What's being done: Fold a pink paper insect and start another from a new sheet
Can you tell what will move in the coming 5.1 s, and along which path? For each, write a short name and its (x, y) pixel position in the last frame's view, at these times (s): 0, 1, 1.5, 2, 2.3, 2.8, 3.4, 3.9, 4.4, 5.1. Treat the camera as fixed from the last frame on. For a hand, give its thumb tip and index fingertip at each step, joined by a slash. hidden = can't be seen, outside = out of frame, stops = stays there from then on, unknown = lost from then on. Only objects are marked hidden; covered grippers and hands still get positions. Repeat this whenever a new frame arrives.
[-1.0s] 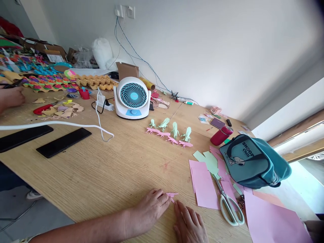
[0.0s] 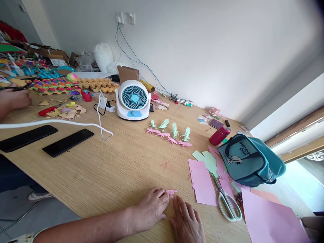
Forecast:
left hand: (167, 218)/(174, 196) (170, 213)/(178, 195) (169, 204)/(180, 195) (170, 195)/(175, 198) (173, 189)/(171, 188) (172, 191)/(173, 193) (174, 191)/(173, 193) (174, 194)/(173, 192) (174, 193)/(172, 194) (169, 200)/(174, 196)
right hand: (177, 215)/(172, 198) (178, 219)/(175, 200) (175, 214)/(171, 200) (176, 208)/(172, 198) stops

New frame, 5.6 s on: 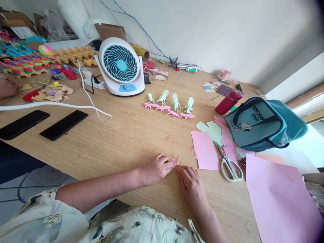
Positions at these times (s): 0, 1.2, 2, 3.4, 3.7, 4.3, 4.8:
pink folded paper insect: (175, 162) (175, 162) (174, 161) (173, 162) (173, 162) (178, 164) (179, 149)
left hand: (170, 170)/(178, 165) (169, 172)/(176, 164) (166, 169)/(176, 163) (163, 171)/(168, 164) (170, 164)/(169, 164) (177, 165)/(174, 163) (186, 148)/(180, 148)
right hand: (181, 174)/(174, 169) (181, 176)/(173, 165) (181, 175)/(172, 164) (178, 172)/(171, 164) (176, 169)/(172, 165) (181, 165)/(181, 164) (181, 149)/(179, 151)

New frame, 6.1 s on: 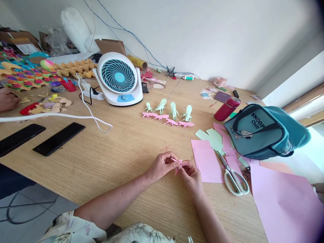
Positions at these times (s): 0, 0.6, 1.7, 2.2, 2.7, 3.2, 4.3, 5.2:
pink folded paper insect: (179, 164) (178, 166) (178, 164) (175, 164) (177, 165) (177, 168) (176, 169) (176, 170)
left hand: (182, 164)/(179, 165) (180, 163)/(175, 168) (182, 163)/(177, 164) (181, 164)/(175, 165) (185, 169)/(177, 170) (183, 170)/(177, 171) (181, 168)/(177, 169) (182, 168)/(180, 171)
right hand: (179, 166)/(178, 167) (177, 168)/(177, 169) (179, 166)/(179, 167) (179, 167)/(178, 166) (182, 167)/(181, 171) (183, 167)/(183, 174) (188, 166)/(182, 166) (182, 168)/(182, 167)

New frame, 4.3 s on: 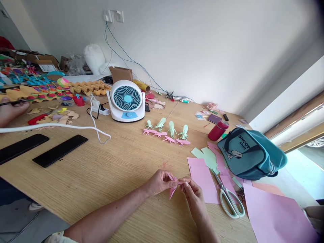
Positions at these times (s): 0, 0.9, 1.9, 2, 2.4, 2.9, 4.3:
left hand: (179, 184)/(175, 185) (180, 184)/(178, 188) (180, 183)/(178, 189) (179, 182)/(178, 190) (180, 182)/(177, 190) (182, 186)/(179, 187) (179, 186)/(182, 186)
right hand: (185, 183)/(179, 183) (180, 184)/(179, 184) (180, 185)/(179, 185) (180, 185)/(179, 185) (180, 184)/(179, 185) (181, 184)/(180, 187) (181, 184)/(181, 190)

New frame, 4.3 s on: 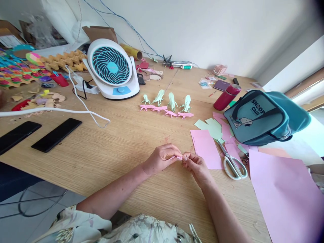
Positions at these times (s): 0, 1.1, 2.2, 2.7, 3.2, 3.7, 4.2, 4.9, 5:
pink folded paper insect: (179, 158) (179, 162) (181, 164) (181, 165) (180, 164) (179, 162) (179, 160) stops
left hand: (181, 158)/(184, 158) (183, 164)/(183, 164) (183, 166)/(183, 167) (184, 167)/(183, 166) (184, 167)/(182, 166) (184, 166)/(180, 164) (183, 162)/(180, 162) stops
right hand: (183, 157)/(183, 162) (185, 162)/(184, 166) (185, 165)/(185, 163) (184, 166)/(186, 162) (183, 165)/(185, 162) (182, 164)/(185, 162) (184, 162)/(186, 158) stops

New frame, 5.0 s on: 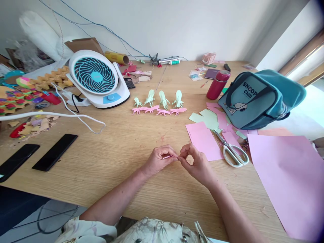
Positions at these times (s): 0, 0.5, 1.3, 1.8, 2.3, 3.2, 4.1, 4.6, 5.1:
left hand: (180, 159)/(177, 159) (179, 157)/(178, 158) (178, 159)/(178, 159) (178, 160)/(180, 160) (179, 159)/(178, 160) (178, 159)/(179, 159) (177, 155)/(174, 158) (178, 156)/(174, 158) (176, 152)/(174, 156)
right hand: (180, 157)/(182, 156) (179, 155)/(182, 152) (179, 157)/(182, 151) (181, 158)/(182, 151) (179, 157)/(183, 151) (180, 155)/(185, 150) (178, 156)/(178, 157) (179, 155)/(180, 160) (176, 155)/(174, 154)

